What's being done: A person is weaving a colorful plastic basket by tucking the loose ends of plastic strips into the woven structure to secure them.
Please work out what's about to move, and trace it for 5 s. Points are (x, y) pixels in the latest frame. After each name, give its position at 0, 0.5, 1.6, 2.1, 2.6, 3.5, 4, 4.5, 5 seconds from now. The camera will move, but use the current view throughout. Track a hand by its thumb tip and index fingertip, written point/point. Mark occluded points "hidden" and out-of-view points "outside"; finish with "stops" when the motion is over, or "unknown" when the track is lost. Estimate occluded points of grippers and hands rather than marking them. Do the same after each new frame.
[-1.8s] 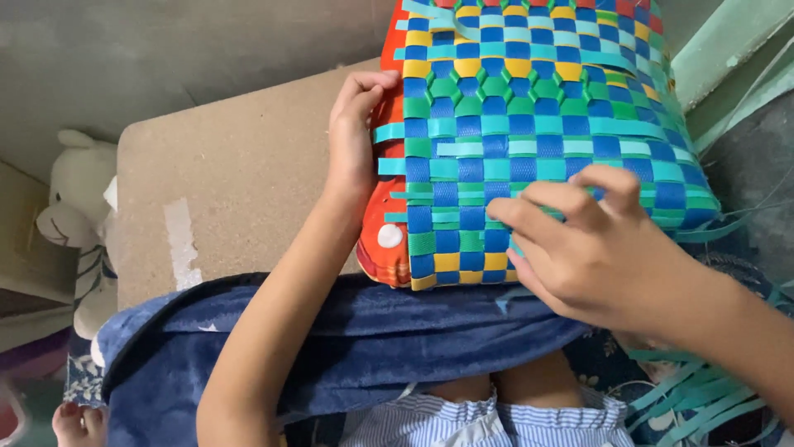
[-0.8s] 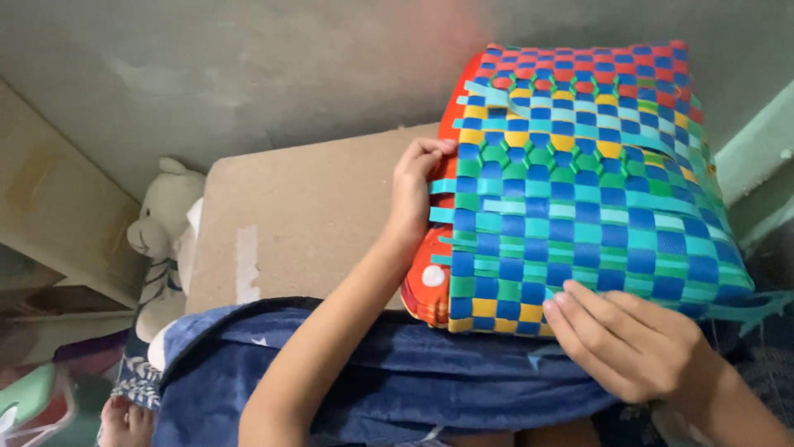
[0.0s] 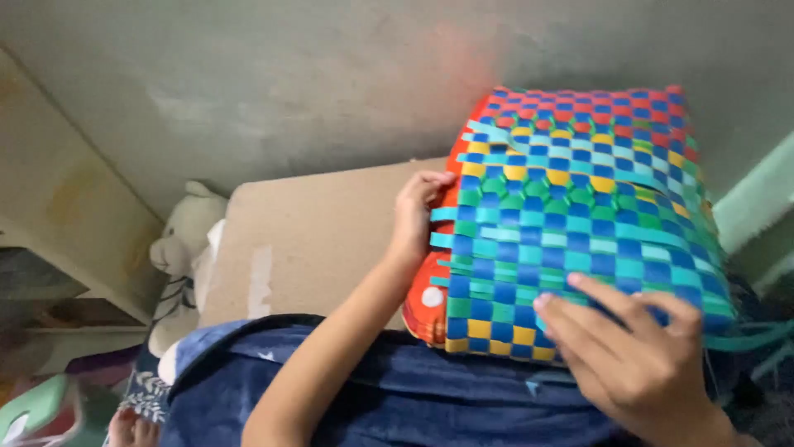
colorful woven plastic basket: (581, 217) (582, 218) (580, 220) (592, 219) (586, 220) (563, 219) (563, 217) (564, 218) (582, 237)
long teal plastic strip: (710, 340) (700, 348) (669, 344) (650, 339) (673, 338) hidden hidden hidden (645, 311)
right hand: (559, 331)/(541, 311) (560, 353)/(550, 334) (521, 343)/(499, 319) (469, 330)/(469, 321) (507, 344)/(494, 307) outside outside outside (537, 144)/(517, 125)

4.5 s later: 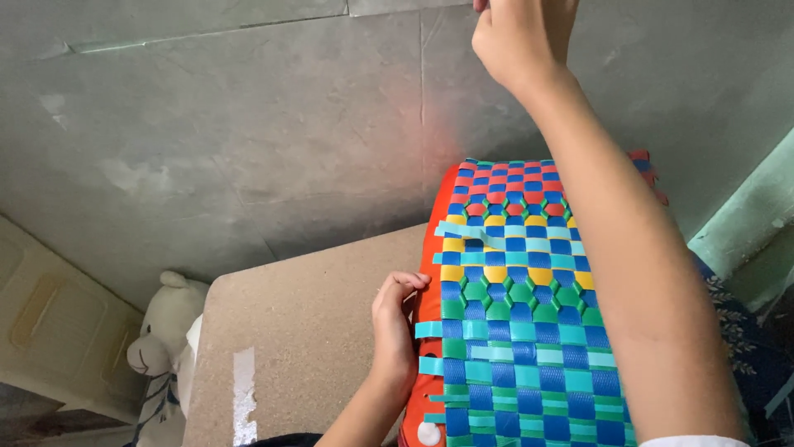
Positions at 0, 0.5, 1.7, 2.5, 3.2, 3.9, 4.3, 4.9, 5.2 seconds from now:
colorful woven plastic basket: (552, 317) (574, 335) (571, 300) (572, 303) (570, 307) (582, 311) stops
right hand: (495, 4)/(484, 10) (508, 260)/(484, 239) outside outside outside/(488, 426) outside outside outside outside/(502, 442)

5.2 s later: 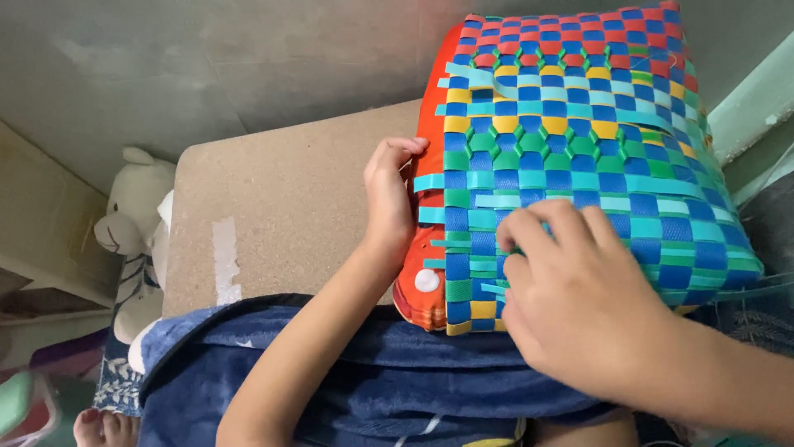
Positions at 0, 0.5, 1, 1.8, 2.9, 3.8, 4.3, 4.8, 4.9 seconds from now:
long teal plastic strip: (689, 298) (723, 295) (736, 299) (652, 303) (645, 301) (706, 302) (697, 302) (677, 297) (672, 299)
right hand: (509, 296)/(512, 273) (507, 297)/(549, 298) (515, 288)/(552, 304) (483, 287)/(499, 279) (546, 322)/(530, 305) (529, 316)/(508, 298) (502, 305)/(531, 297) (514, 281)/(529, 285) (507, 283)/(524, 283)

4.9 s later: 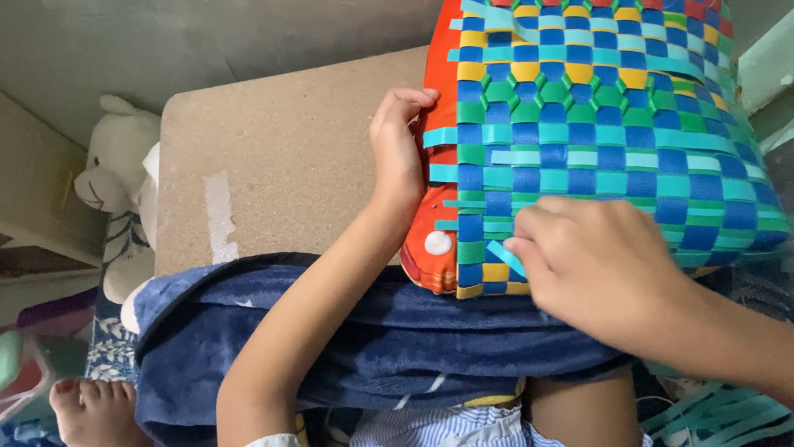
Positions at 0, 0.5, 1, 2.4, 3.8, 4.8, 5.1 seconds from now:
long teal plastic strip: (697, 258) (709, 257) (670, 258) (669, 258) (690, 262) (702, 258) (672, 259)
left hand: (409, 104)/(430, 104) (412, 100)/(435, 100) (423, 114)/(431, 102) (419, 110)/(405, 71) (421, 104)/(419, 84) stops
right hand: (519, 242)/(536, 242) (521, 285)/(514, 262) (549, 272)/(527, 274) (537, 248)/(546, 257) (531, 270)/(535, 256) (530, 263)/(543, 271) (519, 256)/(522, 249)

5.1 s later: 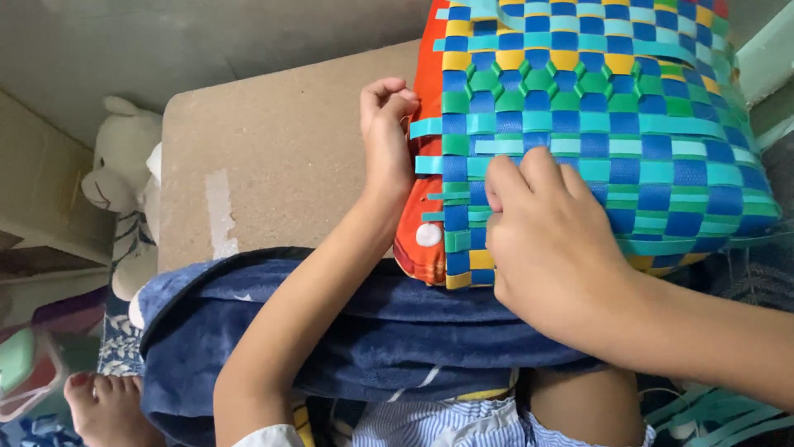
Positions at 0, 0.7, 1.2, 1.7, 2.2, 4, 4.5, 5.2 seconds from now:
long teal plastic strip: (660, 247) (683, 245) (670, 241) stops
left hand: (405, 103)/(404, 84) (412, 102)/(410, 82) (407, 103)/(406, 83) (409, 99)/(409, 80) (439, 110)/(432, 66) (418, 278)/(392, 238) unknown
right hand: (507, 247)/(509, 240) (524, 280)/(527, 226) (495, 278)/(506, 229) (503, 342)/(497, 312) (525, 366)/(524, 334) (565, 337)/(585, 313) unknown

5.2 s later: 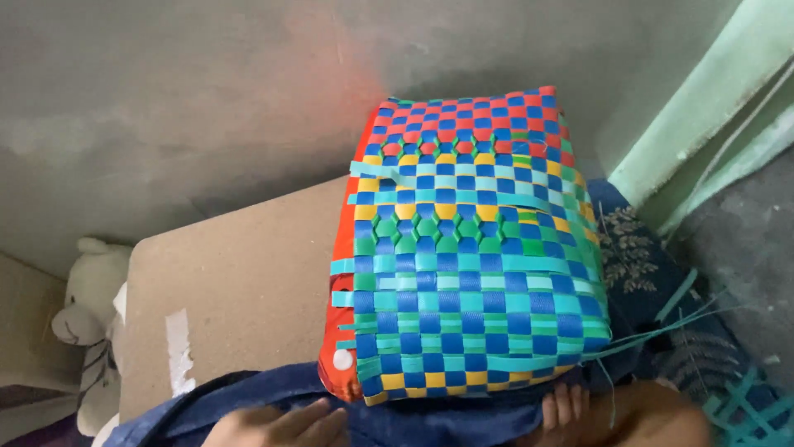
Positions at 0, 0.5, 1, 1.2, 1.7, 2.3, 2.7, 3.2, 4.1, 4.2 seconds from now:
left hand: (328, 437)/(346, 416) (358, 362)/(357, 327) (345, 343)/(340, 335) (328, 330)/(326, 325) (334, 325)/(335, 324) (343, 313)/(336, 315) (335, 334)/(366, 286) (340, 328)/(371, 297) (353, 313)/(367, 286) (354, 311)/(368, 284)
right hand: (522, 406)/(544, 393) (542, 414)/(540, 403) (528, 361)/(538, 339) (539, 379)/(551, 358) (540, 387)/(547, 361) (534, 384)/(544, 359) (536, 381)/(544, 362) (526, 381)/(539, 364) (524, 378)/(539, 358) (528, 373)/(543, 355)

